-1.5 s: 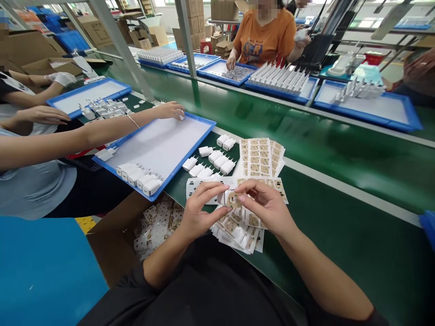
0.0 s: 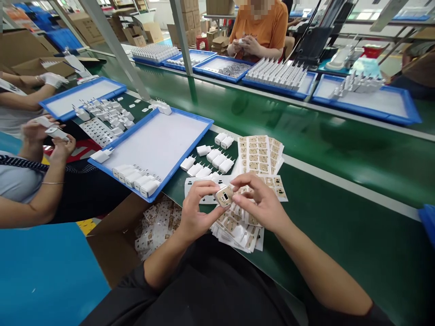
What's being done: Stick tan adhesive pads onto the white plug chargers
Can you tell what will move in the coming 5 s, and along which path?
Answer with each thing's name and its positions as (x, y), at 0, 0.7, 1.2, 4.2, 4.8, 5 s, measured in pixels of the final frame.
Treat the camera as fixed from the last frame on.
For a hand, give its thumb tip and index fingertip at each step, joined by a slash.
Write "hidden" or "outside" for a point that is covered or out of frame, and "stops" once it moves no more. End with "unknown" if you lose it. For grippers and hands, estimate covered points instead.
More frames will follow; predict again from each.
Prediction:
white plug charger: hidden hidden hidden hidden (214, 190) (237, 205)
tan adhesive pad: (226, 197) (232, 204) (224, 203) hidden hidden hidden
left hand: (226, 205)/(219, 190) (232, 205)/(228, 204) (227, 205)/(219, 192) (170, 106)/(156, 90) (219, 209)/(216, 175) (247, 221)/(237, 188)
right hand: (233, 196)/(230, 185) (234, 195)/(232, 193) (231, 208)/(226, 212) (252, 187)/(243, 183) (241, 204)/(235, 185) (247, 221)/(237, 200)

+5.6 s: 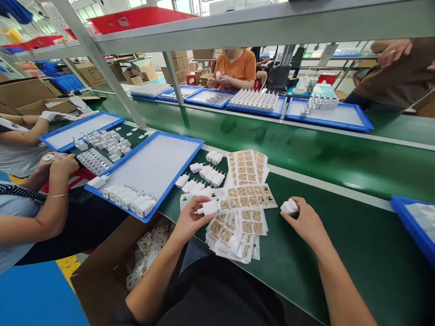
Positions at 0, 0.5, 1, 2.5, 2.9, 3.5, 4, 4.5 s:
white plug charger: (210, 207) (211, 216) (223, 225) (214, 208) (214, 209) (217, 211) stops
left hand: (213, 215)/(209, 201) (212, 217)/(215, 209) (225, 228)/(227, 217) (219, 217)/(211, 200) (216, 216)/(209, 205) (217, 221)/(212, 208) (219, 223)/(212, 211) (220, 224)/(214, 213)
right hand: (283, 210)/(288, 200) (235, 208)/(229, 206) (229, 208)/(227, 208) (225, 207)/(223, 201) (226, 204)/(223, 198) (227, 206)/(223, 197) (224, 208)/(220, 199) (223, 208)/(221, 199)

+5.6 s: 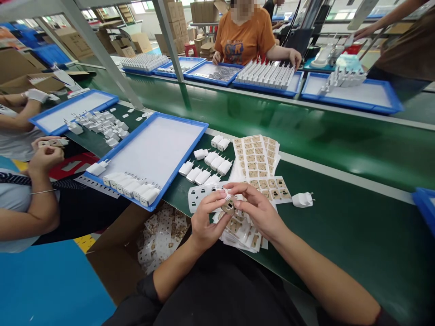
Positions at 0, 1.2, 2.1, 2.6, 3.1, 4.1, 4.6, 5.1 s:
white plug charger: (227, 202) (91, 194) hidden hidden hidden hidden hidden hidden
white backing sheet with tan pads: (239, 192) (239, 192) (239, 192) (239, 192) (232, 198) (223, 205) (224, 206) (224, 193)
tan adhesive pad: hidden hidden hidden hidden hidden hidden (220, 190) (235, 171)
left hand: (229, 212)/(226, 202) (96, 194)/(80, 189) (94, 178)/(97, 175) (138, 191)/(140, 183) (228, 193)/(232, 176) (226, 203)/(227, 184) (228, 206)/(230, 184) (225, 194)/(225, 180)
right hand: (234, 200)/(230, 195) (166, 245)/(157, 235) (170, 258)/(161, 254) (230, 182)/(227, 179) (234, 184)/(230, 183) (228, 199)/(222, 197) (227, 195)/(225, 197) (243, 171)/(242, 172)

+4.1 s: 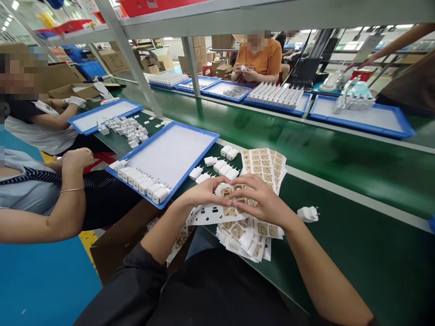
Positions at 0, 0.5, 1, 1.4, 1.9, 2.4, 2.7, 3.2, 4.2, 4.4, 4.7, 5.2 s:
white plug charger: (308, 215) (308, 215) (308, 215) (310, 215) (314, 215) (240, 192) (235, 190) (232, 201) (233, 205) (233, 206) (233, 206) (232, 201)
white backing sheet with tan pads: (230, 208) (230, 210) (230, 199) (229, 200) (224, 205) stops
tan adhesive pad: hidden (228, 194) (242, 177) (263, 177) (351, 175) (265, 194) (245, 202) (241, 206) (236, 203) (236, 204) (235, 205) (233, 202)
left hand: (233, 206)/(234, 189) (234, 209)/(236, 190) (230, 200)/(231, 187) (240, 192)/(241, 184) (316, 221)/(319, 211) (238, 195)/(237, 181) (231, 196)/(233, 184) (236, 214)/(231, 190) (235, 218)/(236, 193) (235, 219)/(237, 194) (236, 219)/(237, 193) (237, 212)/(229, 194)
right hand: (235, 203)/(229, 199) (234, 199)/(231, 200) (250, 178)/(249, 179) (269, 176)/(271, 176) (356, 176)/(363, 166) (273, 202)/(263, 200) (248, 203)/(238, 201) (245, 200)/(239, 195) (244, 198)/(237, 191) (244, 198)/(236, 192) (239, 200)/(236, 191) (235, 199)/(233, 193)

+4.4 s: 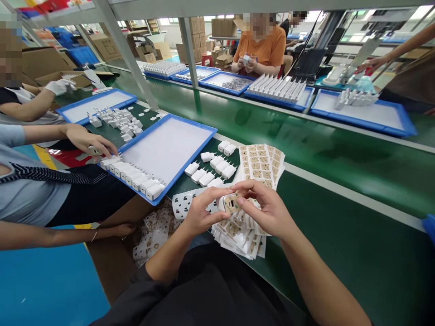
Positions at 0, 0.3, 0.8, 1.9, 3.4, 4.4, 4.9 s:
white plug charger: (228, 205) (228, 205) (229, 200) (211, 195) (161, 173) hidden hidden
white backing sheet with tan pads: (219, 203) (219, 203) (219, 203) (219, 203) (219, 203) (228, 209) (239, 223)
tan adhesive pad: (231, 204) (230, 204) (228, 201) (222, 206) hidden hidden hidden
white plug charger: (192, 168) (192, 168) (192, 168) (192, 168) (192, 168) (192, 167) (181, 170)
left hand: (230, 218)/(232, 192) (231, 218)/(232, 192) (233, 211)/(224, 192) (218, 205)/(213, 185) (167, 177)/(171, 169) (189, 169)/(188, 162) (198, 180)/(200, 163)
right hand: (239, 198)/(232, 191) (235, 199)/(231, 190) (231, 198)/(228, 192) (230, 204)/(228, 206) (174, 259)/(166, 254) (231, 195)/(233, 198) (252, 210)/(255, 216)

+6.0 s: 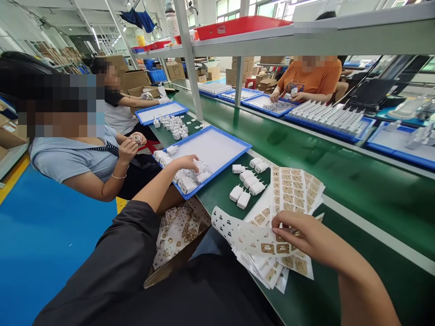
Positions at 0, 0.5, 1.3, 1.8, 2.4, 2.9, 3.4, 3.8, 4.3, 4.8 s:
white plug charger: (236, 193) (236, 193) (237, 189) (191, 165) hidden hidden hidden hidden hidden hidden
white plug charger: (243, 200) (243, 200) (244, 195) (198, 171) hidden hidden hidden hidden hidden hidden
white plug charger: (246, 176) (246, 176) (246, 176) (246, 176) (246, 176) (246, 176) (245, 174) (246, 172) (232, 166) (218, 161)
left hand: (198, 172)/(198, 160) (200, 170)/(199, 164) (243, 205)/(241, 184) (193, 163)/(189, 150) (196, 161)/(192, 155) (240, 169)/(240, 159) (248, 174)/(246, 169) (248, 174)/(246, 166) (211, 149)/(205, 140) (218, 166)/(216, 155)

